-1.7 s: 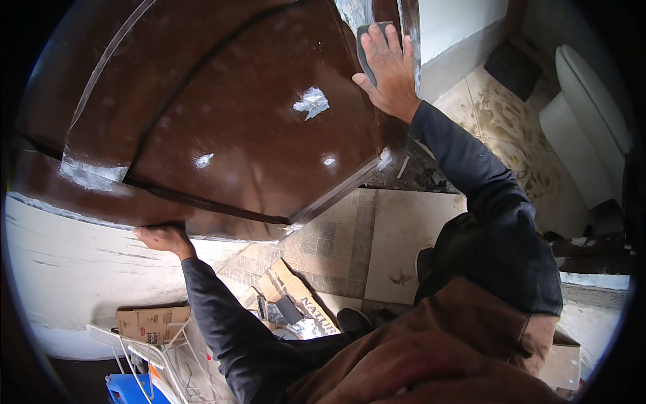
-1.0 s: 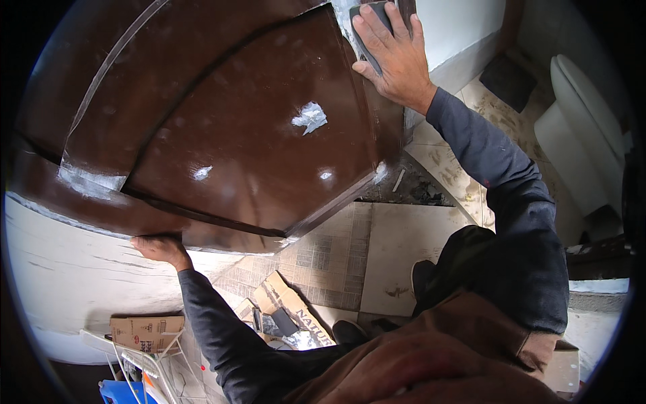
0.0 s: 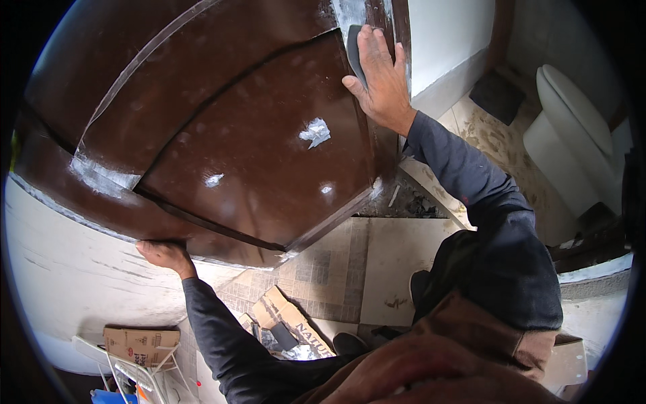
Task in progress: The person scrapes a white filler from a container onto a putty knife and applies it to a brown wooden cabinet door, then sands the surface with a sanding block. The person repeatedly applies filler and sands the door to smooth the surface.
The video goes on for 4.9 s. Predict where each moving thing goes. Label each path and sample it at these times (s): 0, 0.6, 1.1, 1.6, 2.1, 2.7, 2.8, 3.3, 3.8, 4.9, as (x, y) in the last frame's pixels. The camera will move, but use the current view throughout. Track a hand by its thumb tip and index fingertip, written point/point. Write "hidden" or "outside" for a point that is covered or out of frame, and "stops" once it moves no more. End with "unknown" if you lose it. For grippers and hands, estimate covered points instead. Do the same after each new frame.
dark gray sandpaper pad: (363, 53) (369, 56) (370, 42) (372, 56) (378, 61) (372, 73) (377, 136) (387, 96) (393, 155) (378, 76)
right hand: (342, 82)/(360, 36) (350, 87)/(369, 41) (347, 82)/(372, 33) (349, 83)/(367, 40) (352, 71)/(375, 30) (349, 99)/(375, 62) (349, 148)/(366, 112) (359, 115)/(386, 76) (378, 179)/(389, 152) (359, 102)/(358, 73)

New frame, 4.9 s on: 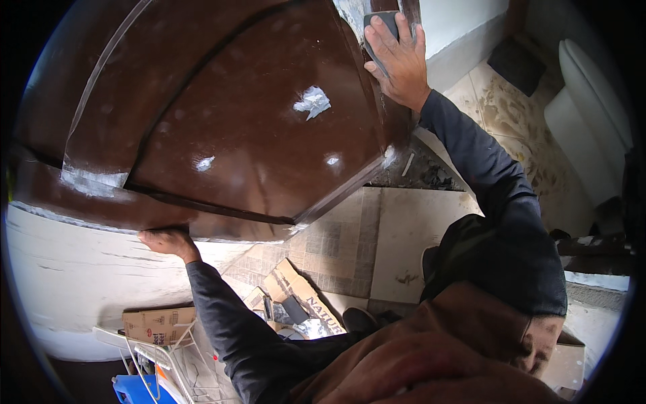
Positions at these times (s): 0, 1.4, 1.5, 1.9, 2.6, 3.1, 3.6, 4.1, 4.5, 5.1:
dark gray sandpaper pad: (382, 36) (378, 36) (383, 15) (370, 44) outside outside outside (141, 123) (164, 128) (124, 87)
left hand: (140, 232)/(150, 219) (139, 233)/(148, 221) (139, 233)/(149, 221) (141, 233)/(150, 221) (145, 231)/(156, 219) (148, 229)/(156, 218) (148, 219)/(151, 205) stops
right hand: (363, 66)/(358, 34) (375, 56)/(363, 26) (372, 59)/(359, 27) (354, 69)/(341, 23) (309, 13)/outside outside (163, 40)/outside (145, 125)/(135, 65) (176, 114)/(166, 62) (130, 138)/(111, 90)

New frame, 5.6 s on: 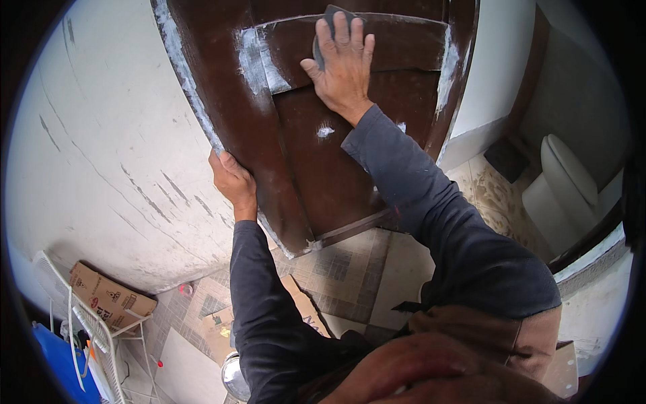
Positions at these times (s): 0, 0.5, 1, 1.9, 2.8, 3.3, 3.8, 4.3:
dark gray sandpaper pad: (336, 35) (407, 33) (421, 34) (339, 34) (315, 21) (415, 12) (384, 28) (398, 24)
right hand: (304, 67)/(326, 28) (378, 34)/(414, 22) (387, 32)/(408, 16) (344, 59)/(334, 12) (327, 22)/(310, 13) (420, 12)/(414, 3) (366, 46)/(381, 14) (411, 33)/(391, 11)

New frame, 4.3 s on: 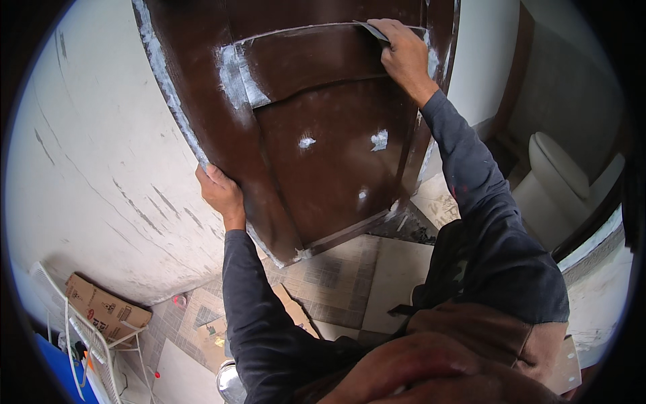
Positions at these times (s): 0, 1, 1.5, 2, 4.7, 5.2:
dark gray sandpaper pad: (376, 32) (391, 35) (389, 33) (387, 37) hidden hidden
left hand: (209, 165)/(204, 158) (208, 165)/(204, 159) (208, 166)/(205, 160) (209, 164)/(204, 158) (313, 352)/(311, 353) (311, 371)/(299, 384)
right hand: (389, 40)/(369, 20) (404, 43)/(391, 19) (405, 40)/(383, 23) (400, 46)/(377, 28) unknown

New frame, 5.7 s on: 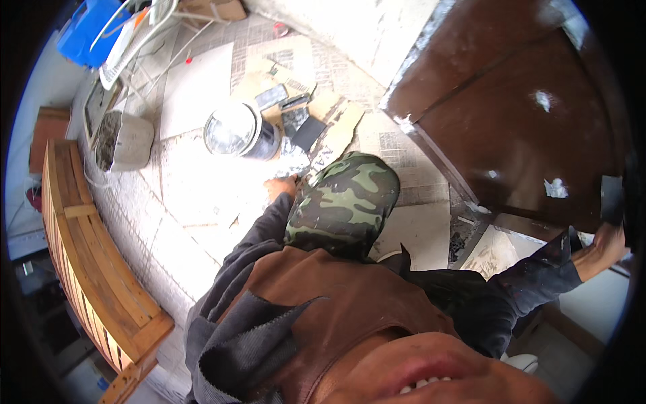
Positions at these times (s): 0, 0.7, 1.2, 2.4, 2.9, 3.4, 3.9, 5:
dark gray sandpaper pad: (612, 200) (621, 215) (620, 209) (621, 206) (620, 207) (621, 204) hidden (621, 205)
filler-smeared metal putty blade: (291, 162) (341, 85) hidden hidden hidden hidden hidden hidden
left hand: (294, 178)/(270, 183) (301, 99)/(304, 91) unknown

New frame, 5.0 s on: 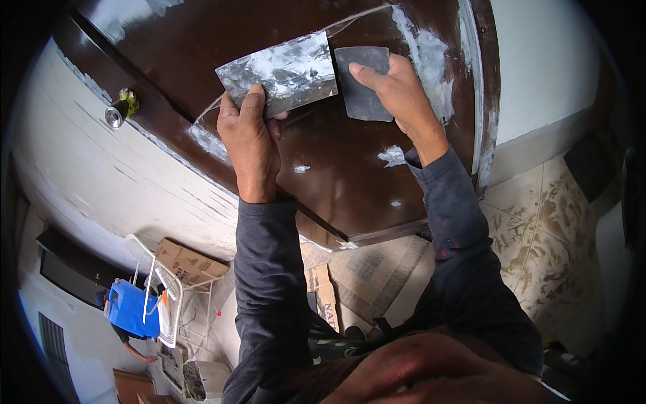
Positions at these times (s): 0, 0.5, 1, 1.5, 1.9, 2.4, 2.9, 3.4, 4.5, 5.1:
dark gray sandpaper pad: (364, 84) (366, 84) (368, 83) (361, 34) (339, 48) (346, 45) (339, 39) (277, 100) (197, 52) (192, 126)
filler-smeared metal putty blade: (279, 76) (274, 78) (270, 79) (235, 261) (279, 287) (284, 312) (284, 312) hidden hidden hidden
left hand: (251, 86)/(252, 84) (248, 90)/(249, 88) (246, 92)/(247, 87) (238, 269)/(240, 268) (283, 294)/(282, 290) (315, 308)/(316, 304) (316, 310)/(317, 306) (302, 302)/(305, 299) (208, 163)/(226, 157) (226, 175)/(238, 157)
right hand: (353, 67)/(347, 65) (354, 67)/(348, 65) (354, 67)/(350, 62) (375, 47)/(340, 22) (371, 48)/(334, 32) (372, 51)/(330, 30) (337, 53)/(311, 28) (268, 135)/(261, 93) (214, 91)/(207, 56) (207, 141)/(180, 127)

